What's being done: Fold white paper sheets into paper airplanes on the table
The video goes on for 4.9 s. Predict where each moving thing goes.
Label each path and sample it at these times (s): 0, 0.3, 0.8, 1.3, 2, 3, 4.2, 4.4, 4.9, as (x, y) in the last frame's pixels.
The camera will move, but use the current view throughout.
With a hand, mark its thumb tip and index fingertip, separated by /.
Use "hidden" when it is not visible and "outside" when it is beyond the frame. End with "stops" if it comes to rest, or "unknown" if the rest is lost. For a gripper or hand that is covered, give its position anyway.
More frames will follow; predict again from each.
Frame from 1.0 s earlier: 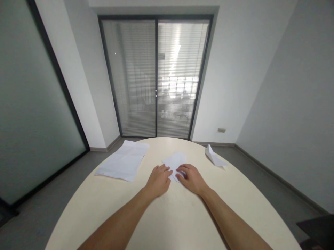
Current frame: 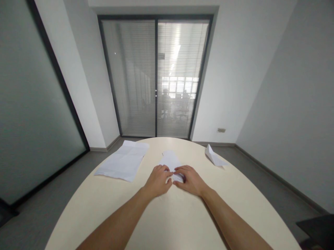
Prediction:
right hand: (175, 183)/(174, 174) (177, 182)/(174, 174) (176, 182)/(173, 173) (176, 180)/(174, 173) (175, 181)/(173, 174) (175, 183)/(173, 175) (176, 178)/(173, 175) (177, 174)/(176, 179) (178, 177)/(178, 179)

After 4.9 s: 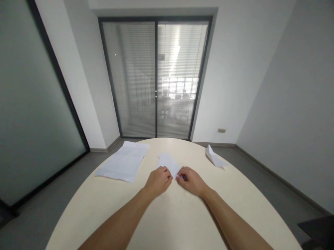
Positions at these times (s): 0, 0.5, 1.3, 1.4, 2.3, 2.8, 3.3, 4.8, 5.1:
partly folded white paper: (170, 166) (168, 167) (176, 171) (176, 171) (178, 171) (178, 172) (178, 173) (176, 178) (177, 178)
left hand: (171, 176)/(171, 178) (173, 178)/(174, 182) (168, 175)/(169, 169) (169, 177)/(171, 170) (170, 179)/(174, 178) (167, 175)/(171, 176) (163, 173)/(164, 165) (162, 174)/(167, 174) (162, 174)/(167, 175)
right hand: (178, 178)/(178, 179) (182, 172)/(180, 174) (182, 171)/(182, 166) (181, 171)/(183, 166) (184, 171)/(187, 164) (184, 171)/(187, 165) (190, 168)/(190, 170) (189, 172)/(183, 170) (188, 173)/(181, 171)

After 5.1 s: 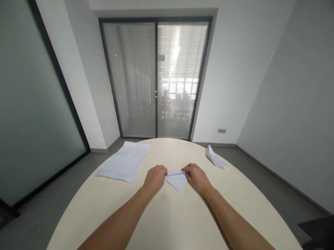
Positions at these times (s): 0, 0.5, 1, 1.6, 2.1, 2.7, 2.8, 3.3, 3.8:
left hand: (163, 174)/(167, 175) (169, 175)/(167, 176) (171, 175)/(168, 177) (169, 175)/(170, 174) (168, 175)/(169, 174) (168, 175)/(169, 173) (167, 175)/(169, 173) (167, 175)/(169, 171) (167, 175)/(169, 168)
right hand: (188, 173)/(182, 171) (186, 173)/(180, 171) (179, 176)/(176, 175) (182, 173)/(178, 174) (182, 172)/(179, 173) stops

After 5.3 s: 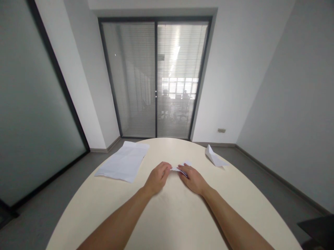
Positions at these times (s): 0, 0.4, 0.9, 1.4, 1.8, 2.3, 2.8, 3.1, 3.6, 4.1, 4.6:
left hand: (169, 168)/(173, 170) (171, 171)/(174, 170) (163, 167)/(165, 168) (161, 171)/(165, 174) (162, 172)/(164, 173) (169, 175)/(165, 167) (166, 174)/(164, 166) (171, 178)/(166, 166) (173, 179)/(166, 166) (172, 177)/(166, 166) (170, 174)/(166, 167)
right hand: (180, 173)/(175, 169) (180, 172)/(177, 171) (183, 174)/(176, 168) (183, 177)/(176, 169) (177, 179)/(175, 171) (178, 176)/(174, 172) (184, 171)/(185, 169) (183, 171)/(185, 169) (183, 171)/(184, 169) (182, 171)/(182, 169) (183, 169)/(179, 166)

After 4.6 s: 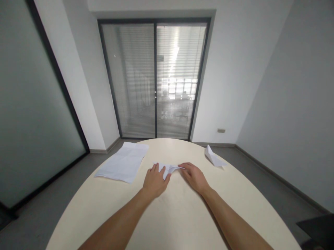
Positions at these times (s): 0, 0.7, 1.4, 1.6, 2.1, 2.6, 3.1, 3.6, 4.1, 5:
partly folded white paper: (170, 169) (170, 170) (171, 170) (171, 170) (171, 171) (171, 172) (172, 171) (173, 170) (173, 171) (175, 179)
left hand: (169, 174)/(165, 167) (170, 175)/(165, 167) (171, 177)/(165, 167) (171, 177)/(166, 167) (171, 178)/(165, 167) (171, 178)/(166, 167) (170, 178)/(168, 169) (169, 178)/(168, 167) (168, 178)/(171, 163) (169, 178)/(174, 177)
right hand: (182, 169)/(178, 167) (185, 165)/(181, 162) (185, 166)/(182, 164) (186, 166)/(184, 165) (189, 171)/(184, 171) (187, 171)/(182, 172) (183, 171)/(180, 170) (182, 173)/(181, 170) (180, 173)/(178, 170) (178, 172)/(175, 168)

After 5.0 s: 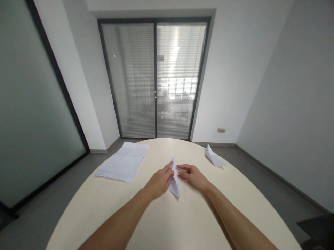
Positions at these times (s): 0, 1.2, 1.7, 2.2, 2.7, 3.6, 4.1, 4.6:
partly folded white paper: (175, 178) (176, 170) (174, 174) (178, 170) (178, 172) (177, 174) (174, 176) (172, 174)
left hand: (169, 178)/(174, 177) (172, 173)/(175, 160) (172, 175)/(177, 168) (170, 171)/(173, 173) (172, 173)/(174, 175) (161, 169)/(164, 169) (169, 175)/(172, 171) (170, 177)/(173, 172)
right hand: (178, 172)/(175, 168) (177, 167)/(176, 165) (174, 171)/(173, 168) (182, 166)/(182, 163) (181, 169)/(181, 167) (187, 173)/(178, 166) (183, 177)/(173, 172) (174, 182)/(170, 174)

